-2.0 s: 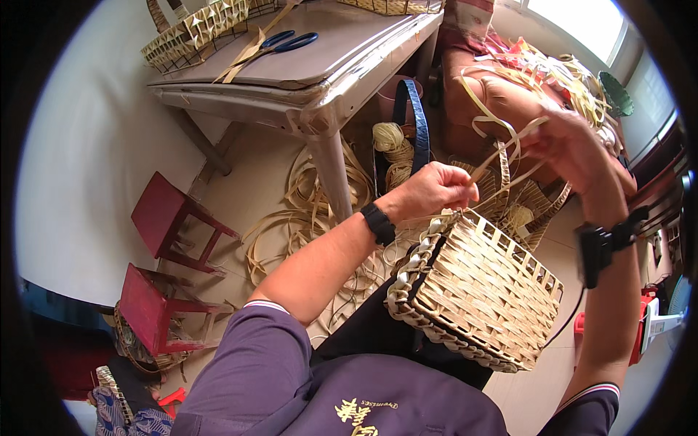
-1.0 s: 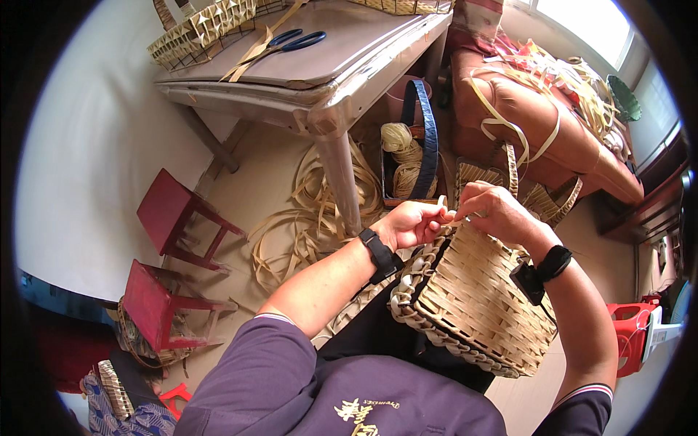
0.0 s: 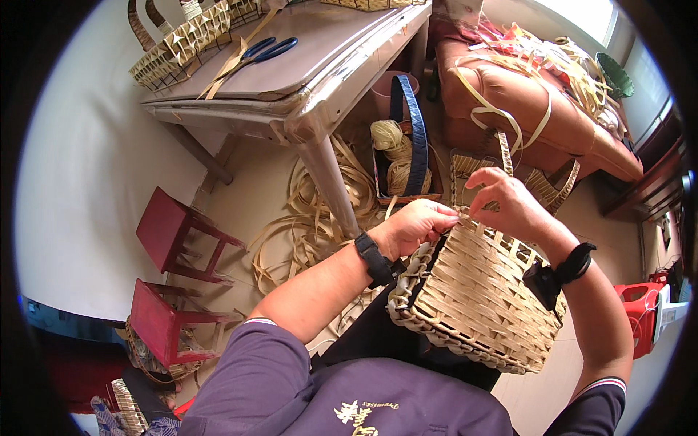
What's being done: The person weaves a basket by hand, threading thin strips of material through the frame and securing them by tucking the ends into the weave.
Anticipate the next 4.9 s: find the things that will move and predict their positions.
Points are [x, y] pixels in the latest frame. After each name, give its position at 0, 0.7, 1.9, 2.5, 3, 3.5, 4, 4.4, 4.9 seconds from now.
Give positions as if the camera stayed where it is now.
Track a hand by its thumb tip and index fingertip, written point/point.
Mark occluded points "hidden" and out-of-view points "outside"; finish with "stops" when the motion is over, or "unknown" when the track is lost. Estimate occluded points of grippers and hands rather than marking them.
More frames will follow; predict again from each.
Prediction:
long tan weaving strip: [462, 216] [458, 212] [581, 278] [600, 302] [617, 309] [605, 271] [598, 238] [500, 225] [529, 214]
left hand: [465, 228]/[470, 233] [461, 228]/[461, 234] [481, 216]/[478, 217] [466, 171]/[473, 189] [348, 177]/[341, 182] [500, 226]/[499, 229] [490, 218]/[485, 227] [493, 236]/[494, 237] [489, 236]/[495, 239]
right hand: [490, 228]/[485, 222] [474, 230]/[482, 233] [652, 328]/[659, 315] [658, 343]/[658, 338] unknown

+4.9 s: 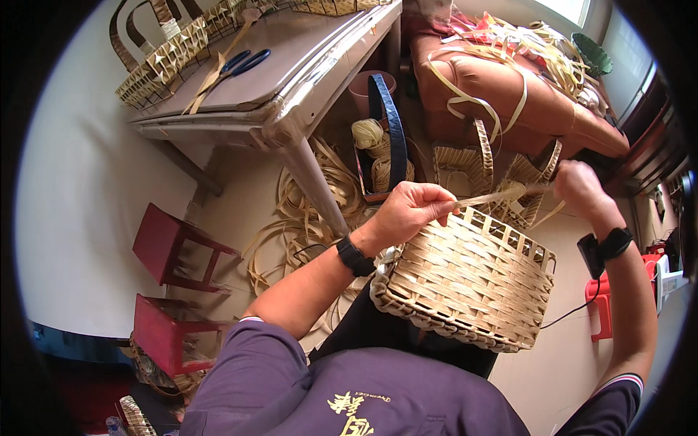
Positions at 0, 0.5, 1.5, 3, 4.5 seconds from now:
long tan weaving strip: [502, 195] [524, 206] [476, 229] [494, 196] [474, 226]
left hand: [460, 219]/[468, 222] [458, 239]/[459, 237] [461, 247]/[460, 241] [456, 242]/[457, 238] [455, 239]/[455, 240]
right hand: [568, 195]/[570, 197] [477, 215]/[472, 211] [472, 247]/[464, 226] [492, 225]/[494, 223] [478, 231]/[467, 200]

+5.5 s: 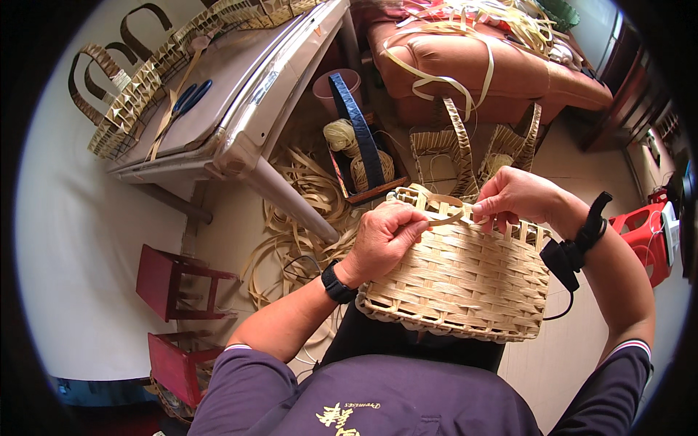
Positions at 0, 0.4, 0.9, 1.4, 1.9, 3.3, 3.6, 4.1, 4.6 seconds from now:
right hand: [481, 217]/[488, 228] [502, 234]/[495, 224] [491, 230]/[487, 221] [491, 227]/[497, 223] [489, 230]/[476, 208] [504, 232]/[480, 211] [487, 230]/[476, 214] [484, 234]/[478, 221] [484, 233]/[468, 223]

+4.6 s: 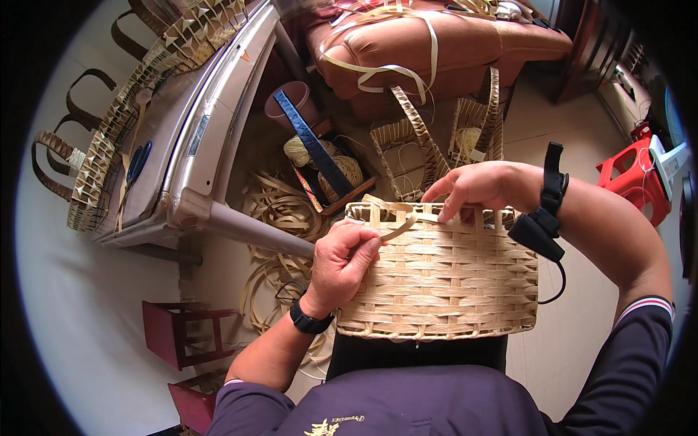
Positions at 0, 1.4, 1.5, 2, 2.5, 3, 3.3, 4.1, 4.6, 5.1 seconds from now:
long tan weaving strip: [404, 227] [437, 225] [438, 224] [441, 224] [470, 218] [470, 220] [472, 222] [525, 225] [518, 228] [507, 217]
left hand: [384, 252]/[387, 254] [380, 247]/[383, 253] [378, 247]/[382, 253] [379, 248]/[382, 254] [378, 247]/[380, 252] [372, 249]/[374, 254] [371, 249]/[374, 255] [387, 228]/[379, 223] [382, 229]/[377, 225] [380, 231]/[375, 223]
right hand: [450, 229]/[433, 219] [509, 231]/[510, 225] [507, 232]/[504, 226] [495, 234]/[486, 226] [503, 235]/[500, 230] [526, 244]/[507, 232] [512, 243]/[503, 240] [565, 244]/[568, 240] [549, 240]/[547, 235] [536, 235]/[533, 229]

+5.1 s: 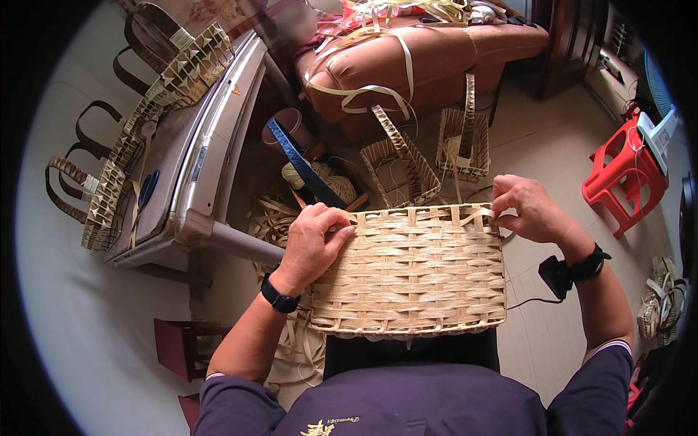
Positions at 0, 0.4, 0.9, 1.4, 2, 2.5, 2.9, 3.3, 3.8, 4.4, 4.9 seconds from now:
long tan weaving strip: [477, 216] [482, 211] [496, 221] [500, 221] [515, 212] [536, 217] [539, 223] [555, 215] [580, 226] [548, 225] [563, 170]
left hand: [357, 239]/[352, 232] [432, 214]/[436, 197] [460, 217]/[465, 205] [458, 106]/[454, 93] [504, 217]/[500, 215] [501, 225]/[499, 220] [501, 223]/[502, 220] [498, 218]/[492, 214] [510, 227]/[505, 220] [511, 234]/[514, 228] [507, 216]/[502, 211]
right hand: [509, 230]/[503, 224] [510, 227]/[503, 223] [512, 228]/[513, 230] [513, 229]/[512, 220] [543, 201]/[542, 191] [583, 215]/[586, 218] [586, 226]/[589, 234] [630, 209]/[600, 186] [661, 228]/[685, 213] unknown

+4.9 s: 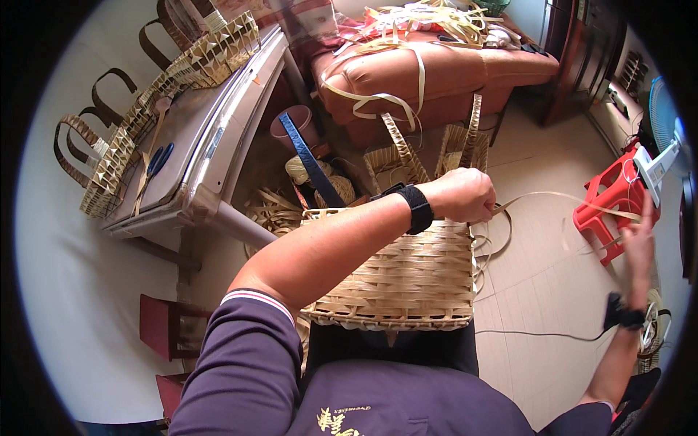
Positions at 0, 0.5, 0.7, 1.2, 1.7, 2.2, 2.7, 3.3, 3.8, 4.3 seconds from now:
rectangular woven basket without handle: [393, 270] [392, 269] [391, 270] [393, 268] [392, 268] [390, 266] [388, 269] [385, 268] [363, 274] [358, 274]
long tan weaving strip: [551, 194] [475, 208] [467, 204] [468, 209] [465, 210] [473, 207] [563, 203] [549, 162] [402, 187] [388, 201]
left hand: [492, 228]/[489, 223] [476, 229]/[470, 223] [465, 227]/[462, 218] [455, 234]/[466, 235] [453, 234]/[469, 234] [459, 202]/[466, 197] [508, 232]/[518, 219] [509, 197]/[500, 208] [404, 194]/[393, 201] [371, 199]/[374, 183]
right hand: [637, 233]/[657, 199] [481, 224]/[480, 228] [473, 226]/[476, 225] [477, 224]/[476, 221] [481, 229]/[476, 225] [483, 239]/[484, 244] [616, 200]/[622, 198] [659, 196]/[656, 191] [413, 192]/[399, 189] [420, 203]/[422, 216]

